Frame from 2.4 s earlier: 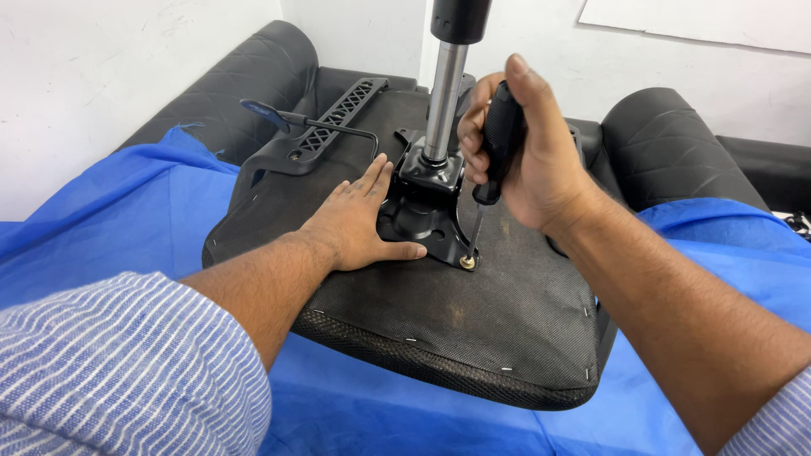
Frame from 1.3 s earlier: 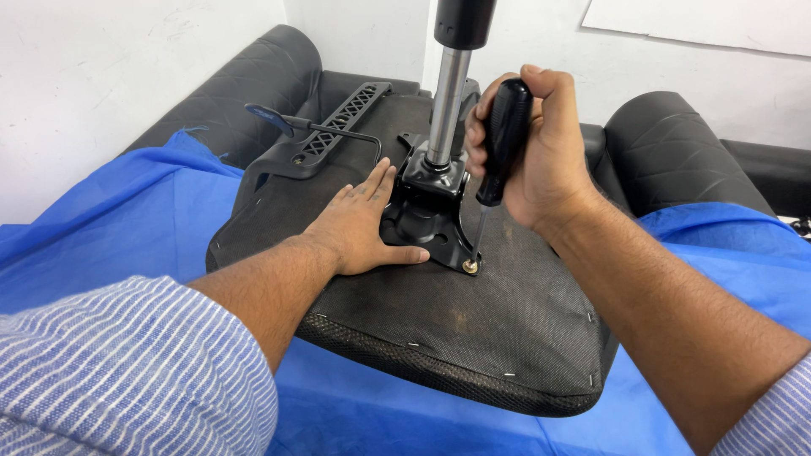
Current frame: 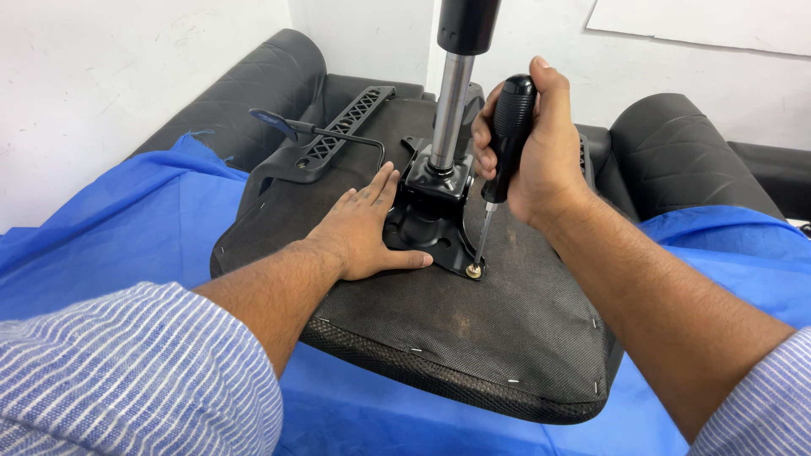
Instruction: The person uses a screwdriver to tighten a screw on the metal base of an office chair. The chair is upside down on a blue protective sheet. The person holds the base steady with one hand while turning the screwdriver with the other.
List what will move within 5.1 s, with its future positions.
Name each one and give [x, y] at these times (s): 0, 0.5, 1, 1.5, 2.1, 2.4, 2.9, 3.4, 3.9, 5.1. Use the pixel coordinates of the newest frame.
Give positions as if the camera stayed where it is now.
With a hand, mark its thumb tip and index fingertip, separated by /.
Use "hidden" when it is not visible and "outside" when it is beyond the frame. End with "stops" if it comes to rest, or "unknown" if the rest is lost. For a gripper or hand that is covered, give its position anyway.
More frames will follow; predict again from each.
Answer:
black-handled screwdriver: [504, 157] [503, 157] [509, 159] [496, 159] [500, 160] [499, 159] [490, 163] [485, 166] [491, 165] [498, 162]
left hand: [431, 264]/[392, 173] [420, 260]/[393, 175] [409, 258]/[393, 175] stops
right hand: [544, 62]/[494, 117] [530, 65]/[491, 112] [546, 61]/[494, 125] [525, 63]/[481, 119] [533, 68]/[491, 126] [534, 66]/[490, 116] [519, 73]/[471, 125] [514, 76]/[466, 130] [519, 73]/[471, 127] [531, 69]/[482, 121]

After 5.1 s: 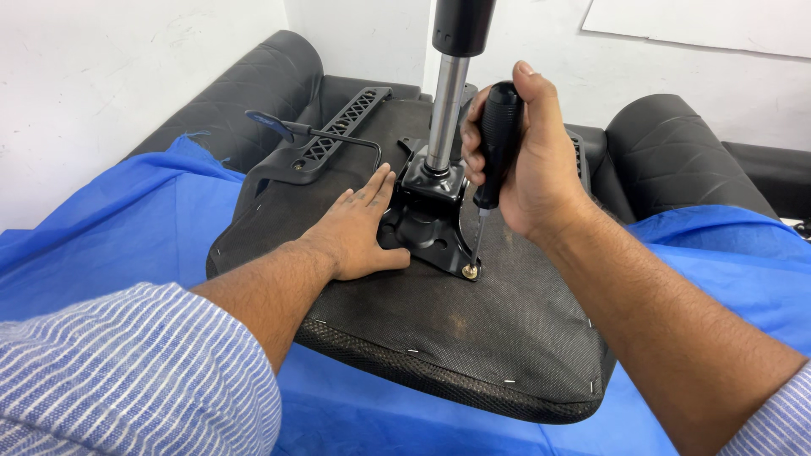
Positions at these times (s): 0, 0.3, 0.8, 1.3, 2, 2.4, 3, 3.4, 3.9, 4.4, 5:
right hand: [527, 70]/[478, 121] [529, 75]/[487, 119] [540, 73]/[486, 129] [539, 79]/[494, 130] [531, 74]/[484, 132] [531, 62]/[483, 120] [522, 65]/[477, 122] [530, 69]/[485, 120] [535, 70]/[486, 125] [541, 70]/[486, 130] [549, 67]/[495, 124]

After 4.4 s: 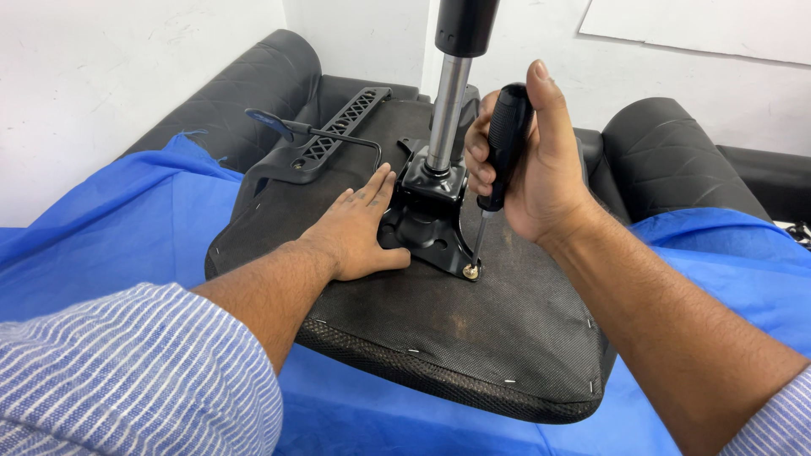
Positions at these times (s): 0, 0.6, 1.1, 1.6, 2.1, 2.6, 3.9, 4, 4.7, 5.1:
right hand: [544, 72]/[488, 130] [551, 69]/[497, 125] [534, 69]/[488, 122] [534, 74]/[490, 120] [544, 77]/[500, 117] [542, 69]/[499, 114] [543, 74]/[493, 115] [538, 72]/[490, 119] [545, 72]/[490, 123] [545, 73]/[498, 121]

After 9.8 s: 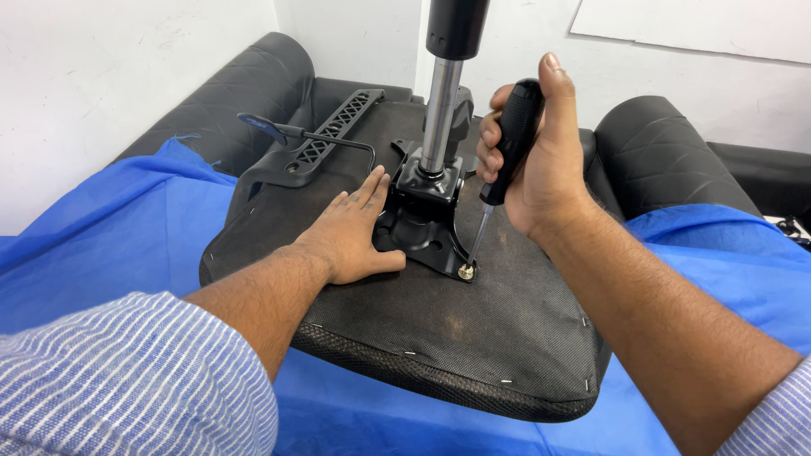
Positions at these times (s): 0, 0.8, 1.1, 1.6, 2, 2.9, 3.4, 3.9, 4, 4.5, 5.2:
black-handled screwdriver: [508, 158] [498, 158] [493, 157] [500, 161] [496, 161] [503, 164] [500, 163] [495, 160] [494, 161] [499, 161] [491, 162]
right hand: [549, 67]/[498, 110] [536, 68]/[489, 116] [527, 72]/[483, 115] [539, 73]/[491, 118] [535, 73]/[481, 122] [543, 76]/[485, 128] [533, 76]/[484, 127] [523, 74]/[479, 119] [520, 73]/[477, 118] [526, 73]/[482, 124] [514, 74]/[473, 125]

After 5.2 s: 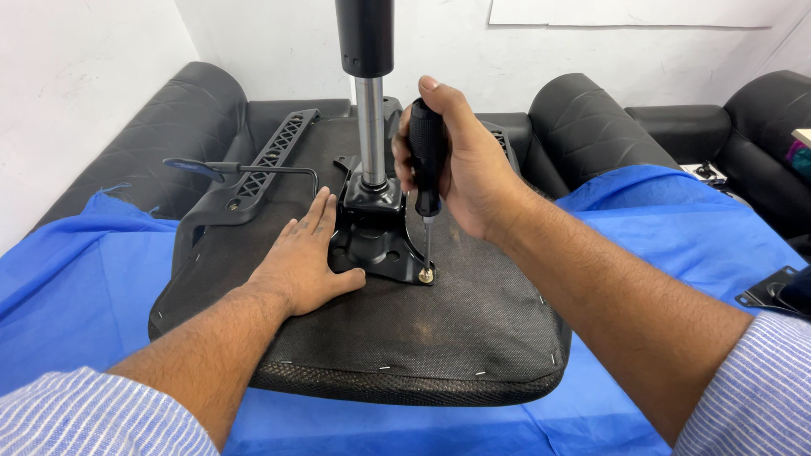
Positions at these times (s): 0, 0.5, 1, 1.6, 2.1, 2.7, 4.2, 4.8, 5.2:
right hand: [430, 84]/[403, 137] [431, 88]/[402, 151] [437, 79]/[404, 132] [448, 89]/[421, 142] [440, 77]/[405, 138] [427, 82]/[402, 135] [442, 82]/[409, 136] [459, 80]/[420, 132] [446, 83]/[416, 132]

